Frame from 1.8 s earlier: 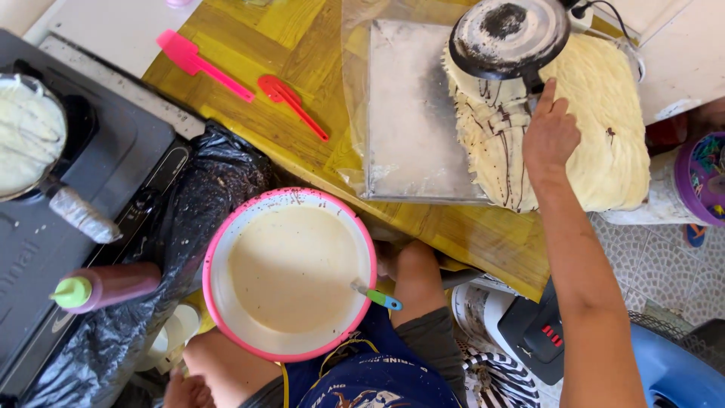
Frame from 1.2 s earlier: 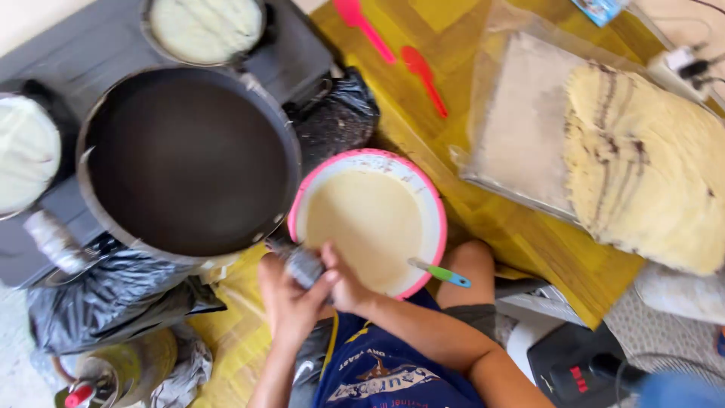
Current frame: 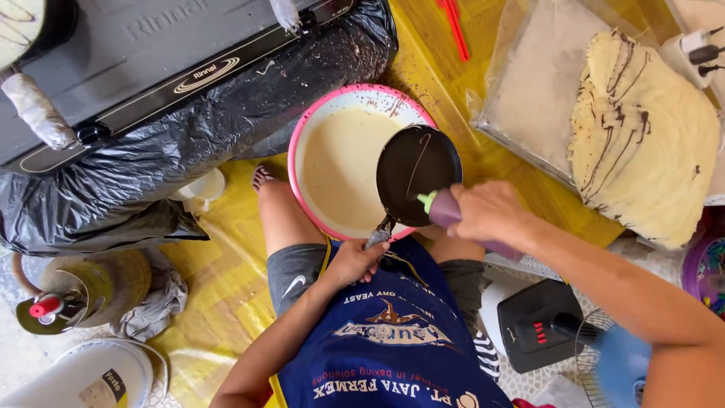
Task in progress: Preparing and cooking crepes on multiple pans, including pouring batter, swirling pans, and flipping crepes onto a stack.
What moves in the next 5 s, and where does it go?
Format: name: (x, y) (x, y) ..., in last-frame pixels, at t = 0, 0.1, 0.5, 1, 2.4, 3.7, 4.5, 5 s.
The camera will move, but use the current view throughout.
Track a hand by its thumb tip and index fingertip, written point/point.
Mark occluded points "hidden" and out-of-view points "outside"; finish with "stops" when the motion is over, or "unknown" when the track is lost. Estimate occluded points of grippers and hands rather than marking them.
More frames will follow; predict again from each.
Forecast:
small frying pan with wrapped handle: (419, 176) (420, 176) (395, 152) outside (359, 130) (405, 158) (446, 151) (441, 145)
squeeze bottle with green cap: (467, 218) (475, 207) (482, 187) (215, 59) (236, 70) stops
ladle with green and blue handle: (441, 215) (441, 215) (441, 215) (441, 215) (420, 154) (443, 169) (493, 145) (512, 160)
left hand: (383, 246)/(375, 261) (386, 246)/(377, 261) (359, 234)/(357, 249) (162, 294)/(167, 285) (325, 189)/(317, 209) (371, 202)/(358, 219) (396, 242)/(389, 249) (382, 236)/(376, 242)
right hand: (449, 221)/(463, 187) (459, 212)/(478, 186) (453, 179)/(485, 149) (213, 99)/(237, 40) (469, 192)/(461, 172) (477, 210)/(480, 189) (536, 193)/(520, 176) (553, 216)/(550, 194)

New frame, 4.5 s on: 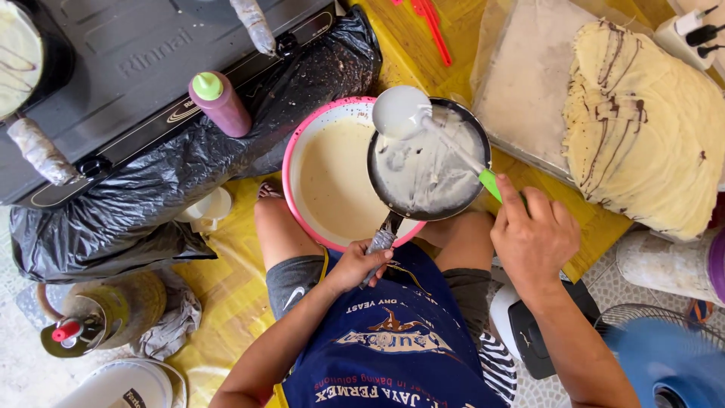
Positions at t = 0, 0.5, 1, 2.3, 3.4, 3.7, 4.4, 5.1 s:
small frying pan with wrapped handle: (429, 160) (420, 155) (357, 166) (289, 26) (258, 28) stops
small frying pan with wrapped handle: (254, 25) (254, 25) (254, 25) outside (599, 85) (643, 52) (55, 195) (361, 171)
squeeze bottle with green cap: (221, 104) (221, 104) (221, 104) (221, 104) (221, 104) (221, 104) (221, 104) (415, 203)
ladle with green and blue handle: (459, 151) (481, 163) (456, 181) (432, 222) stops
left hand: (389, 254)/(384, 261) (371, 248)/(367, 254) (316, 239)/(295, 245) (307, 130)/(309, 147) (247, 153)/(297, 168) (304, 171)/(327, 187) (217, 287)/(208, 277) (344, 259)/(338, 269)
right hand: (517, 195)/(498, 179) (539, 217)/(530, 194) (481, 219)/(480, 200) outside (606, 169)/(632, 137) (638, 145)/(666, 113) (251, 168)/(268, 141) (403, 223)/(404, 175)

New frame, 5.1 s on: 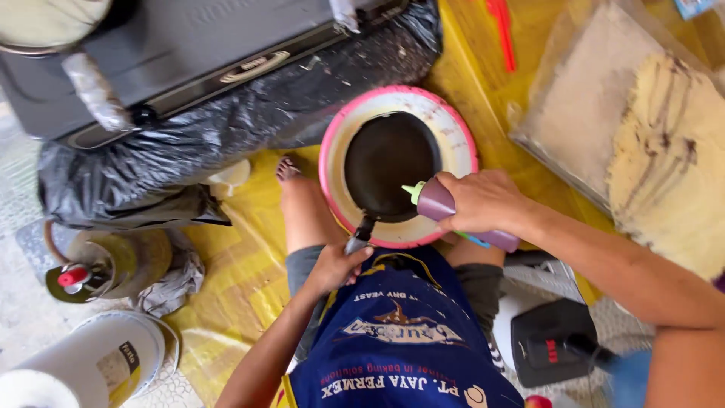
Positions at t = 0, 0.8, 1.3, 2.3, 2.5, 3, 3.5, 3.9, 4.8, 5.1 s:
small frying pan with wrapped handle: (392, 167) (413, 158) (93, 175) (386, 149) (390, 144) (378, 135) (424, 119) (442, 172) (397, 177) (398, 175)
squeeze bottle with green cap: (459, 211) (507, 185) (292, 59) (290, 76) stops
ladle with green and blue handle: (476, 240) (476, 240) (476, 240) (483, 194) (466, 182) (476, 145) (472, 177) (472, 177) (468, 203) (433, 217)
left hand: (367, 254)/(359, 262) (377, 248)/(371, 256) (235, 280)/(233, 280) (346, 210)/(317, 210) (348, 197)/(337, 211) (341, 201)/(345, 222) (392, 199)/(392, 217) (399, 218)/(384, 230) (357, 229)/(347, 243) (350, 242)/(320, 246)
right hand: (437, 227)/(441, 179) (477, 181)/(508, 142) (276, 98)/(311, 40) (521, 216)/(518, 199) (507, 218)/(506, 194) (514, 195)/(514, 171) (526, 224)/(516, 202) (503, 224)/(509, 201) (487, 237)/(490, 220) (457, 242)/(450, 228)

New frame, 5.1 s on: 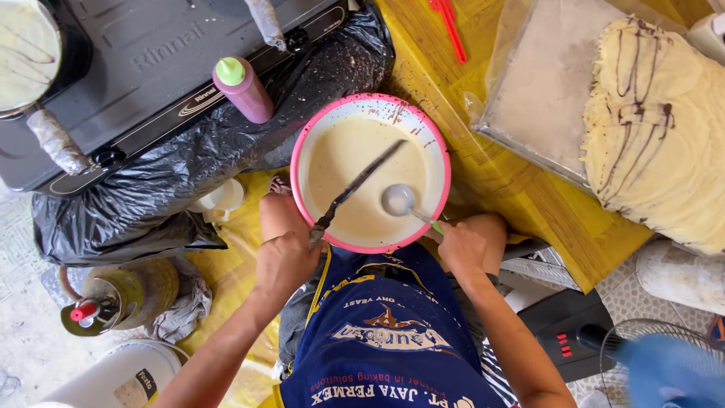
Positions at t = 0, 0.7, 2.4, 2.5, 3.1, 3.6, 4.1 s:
small frying pan with wrapped handle: (365, 176) (345, 158) hidden hidden hidden (41, 76) (41, 76)
small frying pan with wrapped handle: (23, 57) (23, 57) (682, 75) (657, 88) (428, 23) (149, 210) (347, 190)
squeeze bottle with green cap: (244, 90) (244, 90) (244, 90) (244, 90) (244, 90) (277, 96) (412, 226)
ladle with green and blue handle: (421, 215) hidden (462, 234) (462, 234) (462, 234) (462, 234) hidden
left hand: (328, 246)/(300, 251) (319, 224)/(316, 228) unknown
right hand: (446, 240)/(440, 225) (325, 201)/(313, 182) (629, 180)/(664, 159) (635, 181)/(681, 156) (483, 157)/(452, 164) (269, 136)/(308, 86) (400, 242)/(400, 193)

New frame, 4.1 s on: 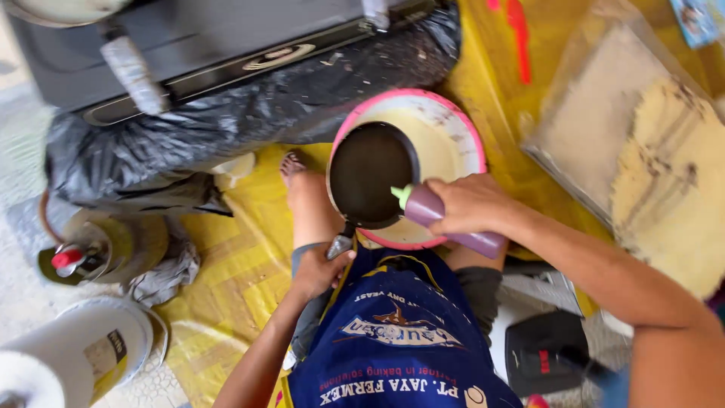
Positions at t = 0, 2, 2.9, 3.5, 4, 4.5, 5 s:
small frying pan with wrapped handle: (373, 175) (395, 151) (392, 131) (449, 149) (458, 159) (455, 157) (426, 152)
squeeze bottle with green cap: (451, 220) (309, 60) stops
ladle with green and blue handle: hidden (479, 194) (488, 153) (482, 171) (518, 176) (513, 165) (454, 216)
left hand: (351, 257)/(341, 267) (348, 216)/(320, 216) (355, 189)/(351, 209) (404, 192)/(396, 212) (398, 222)/(383, 230) (393, 228)/(382, 236) (352, 207)/(330, 203)
right hand: (429, 233)/(430, 186) (499, 213)/(499, 215) (517, 205)/(520, 180) (507, 222)/(512, 196) (520, 229)/(534, 207) (516, 222)/(533, 202) (468, 243)/(461, 230)

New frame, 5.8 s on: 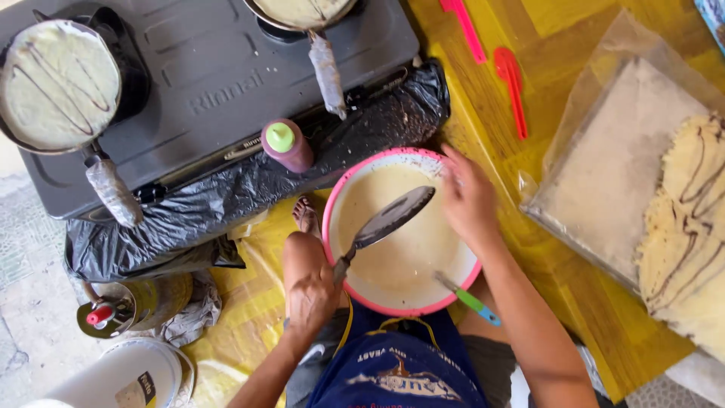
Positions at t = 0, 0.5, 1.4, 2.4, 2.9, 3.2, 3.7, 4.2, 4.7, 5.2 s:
small frying pan with wrapped handle: (301, 10) outside (713, 186) (152, 183) (263, 239) (430, 263) (472, 271) (196, 211) (301, 227) (394, 234)
small frying pan with wrapped handle: (393, 216) (360, 75) hidden (289, 27) stops
squeeze bottle with green cap: (288, 145) (288, 145) (288, 145) (288, 145) (354, 198) (490, 296) (546, 357) (346, 161) (299, 145) (299, 145)
ladle with green and blue handle: (466, 297) (466, 297) (466, 297) (466, 297) (466, 297) (466, 297) (472, 298) (476, 299) (481, 299) (483, 262)
left hand: (343, 281)/(326, 271) (351, 183)/(350, 173) (353, 239)/(388, 275) (277, 316)/(273, 302) (279, 344)/(281, 354) (386, 334)/(375, 344) (419, 341)/(406, 349) (262, 330)/(262, 329) (300, 339)/(301, 333) (342, 290)/(320, 292)
right hand: (443, 175)/(440, 153) (407, 37)/(382, 39) (666, 292)/(713, 268) (331, 217)/(337, 215) (339, 209)/(367, 160) (467, 304)/(481, 263) (511, 343)/(536, 313) (333, 189)/(356, 148) (437, 272)/(445, 258) (516, 285)/(516, 280)

